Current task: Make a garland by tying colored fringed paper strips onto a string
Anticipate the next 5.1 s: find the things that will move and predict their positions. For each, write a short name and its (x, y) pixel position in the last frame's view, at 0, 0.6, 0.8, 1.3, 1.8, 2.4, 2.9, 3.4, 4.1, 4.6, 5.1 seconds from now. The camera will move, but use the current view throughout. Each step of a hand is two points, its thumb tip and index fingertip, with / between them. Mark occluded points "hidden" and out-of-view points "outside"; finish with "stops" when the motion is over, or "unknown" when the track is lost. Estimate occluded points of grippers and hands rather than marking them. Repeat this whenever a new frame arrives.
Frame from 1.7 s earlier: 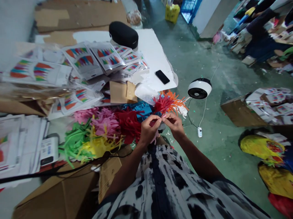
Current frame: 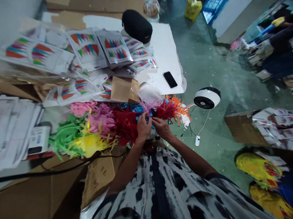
light pink paper tassel: (146, 109) (142, 109) (140, 108) (144, 108) stops
red paper tassel bunch: (165, 110) (162, 105) (161, 104) (160, 107) (159, 106) stops
left hand: (150, 118)/(148, 113) (156, 111)/(155, 108) (153, 110)/(151, 107) (156, 116)/(154, 114) (156, 116)/(154, 116) (128, 118)/(129, 120) (92, 144)/(86, 137) (66, 145)/(63, 137) (89, 136)/(92, 133) (84, 129)/(83, 123) (87, 130)/(85, 124)
right hand: (156, 124)/(150, 119) (168, 114)/(161, 106) (170, 113)/(164, 108) (163, 104)/(161, 102) (159, 97)/(155, 96) (158, 105)/(156, 105) (110, 118)/(112, 118) (104, 125)/(103, 124) (105, 119)/(107, 118) (116, 117)/(117, 119) (116, 119)/(117, 120)

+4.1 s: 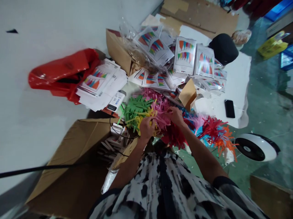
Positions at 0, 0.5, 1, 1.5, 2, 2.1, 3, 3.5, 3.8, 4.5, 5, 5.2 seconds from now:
light pink fringed paper sheet: hidden hidden hidden (164, 113) (164, 115) (165, 115) (175, 118) (206, 149) (212, 172) (203, 150) stops
left hand: (154, 120)/(156, 119) (146, 111)/(148, 106) (158, 115)/(158, 110) (165, 121)/(165, 119) (164, 121)/(164, 119) (163, 119)/(163, 118) (176, 123)/(175, 122) (205, 152)/(197, 145) (197, 165)/(192, 162) (199, 159)/(207, 156) (198, 158)/(206, 154) (198, 157)/(203, 154)
right hand: (166, 112)/(167, 112) (177, 116)/(176, 118) (179, 118)/(177, 119) (171, 120)/(170, 119) (170, 120)/(169, 123) (171, 120)/(169, 122) (186, 120)/(182, 113) (215, 151)/(218, 152) (225, 173)/(226, 177) (206, 150)/(206, 150) (204, 163)/(208, 154) (201, 162)/(204, 155)

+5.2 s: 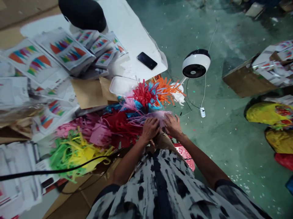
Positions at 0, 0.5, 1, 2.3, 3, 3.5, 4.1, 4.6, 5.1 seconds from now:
left hand: (159, 127)/(161, 120) (160, 128)/(160, 121) (157, 129)/(159, 125) (157, 128)/(163, 124) (150, 130)/(155, 128) (157, 127)/(160, 125) (157, 125)/(159, 123) (150, 121)/(150, 123) (150, 121)/(150, 122)
right hand: (166, 127)/(163, 120) (165, 124)/(164, 123) (164, 125)/(161, 123) (163, 116)/(165, 116) (167, 125)/(163, 122) (167, 123)/(165, 121) (163, 120)/(161, 121) (161, 117)/(163, 117) (161, 116)/(163, 117)

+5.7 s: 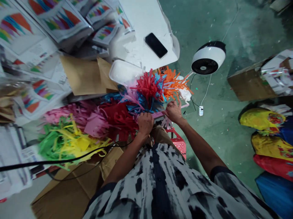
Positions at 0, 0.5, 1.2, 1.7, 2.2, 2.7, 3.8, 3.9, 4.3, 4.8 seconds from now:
left hand: (152, 116)/(151, 117) (157, 121)/(162, 116) (160, 118)/(161, 117) (159, 116)/(160, 115) (156, 119)/(156, 117) (153, 119)/(153, 119) (157, 121)/(159, 119) (153, 122)/(156, 119) (159, 120)/(160, 119) (158, 117)/(158, 117)
right hand: (163, 111)/(166, 112) (164, 118)/(159, 115) (167, 117)/(164, 115) (163, 114)/(161, 115) (164, 115)/(162, 115) (165, 115)/(165, 115) (164, 119)/(161, 118) (167, 119)/(164, 117) (168, 118)/(164, 117) (163, 115)/(162, 116)

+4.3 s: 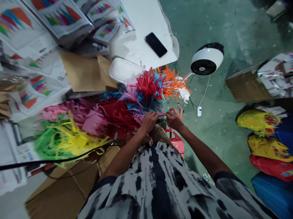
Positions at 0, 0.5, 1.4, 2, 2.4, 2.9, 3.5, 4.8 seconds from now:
light pink fringed paper sheet: (161, 114) (159, 114) (158, 114) (158, 115) (157, 117) (146, 136) (121, 142) (120, 96)
left hand: (158, 118)/(159, 118) (157, 116)/(157, 116) (156, 117)/(159, 116) (156, 117)/(156, 117) (157, 117)/(156, 120) (155, 129)/(157, 126) (125, 128)/(126, 122) (120, 100)/(119, 100)
right hand: (166, 117)/(163, 116) (162, 113)/(161, 115) (163, 114)/(160, 114) (160, 115)/(159, 117) (161, 116)/(159, 117) (162, 122)/(155, 120) (118, 134)/(118, 122) (128, 76)/(129, 77)

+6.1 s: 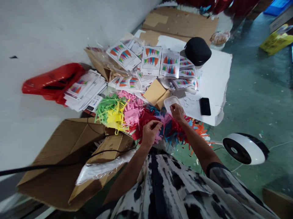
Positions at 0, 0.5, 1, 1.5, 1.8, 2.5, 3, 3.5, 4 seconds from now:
light pink fringed paper sheet: (161, 125) (162, 120) (158, 118) (158, 119) (158, 119) (159, 117) (158, 118) (162, 121) (163, 143)
left hand: (163, 124)/(162, 124) (161, 120)/(161, 121) (157, 119)/(157, 120) (157, 120)/(158, 122) (157, 120)/(157, 121) (159, 120)/(160, 119) (159, 119)/(157, 117) (160, 124)/(159, 121) (162, 145)/(159, 152)
right hand: (172, 107)/(171, 108) (164, 116)/(164, 117) (160, 116)/(160, 117) (160, 118)/(160, 118) (160, 119)/(159, 119) (161, 118)/(161, 119) (161, 118)/(161, 119) (163, 121)/(163, 120) (167, 137)/(168, 140)

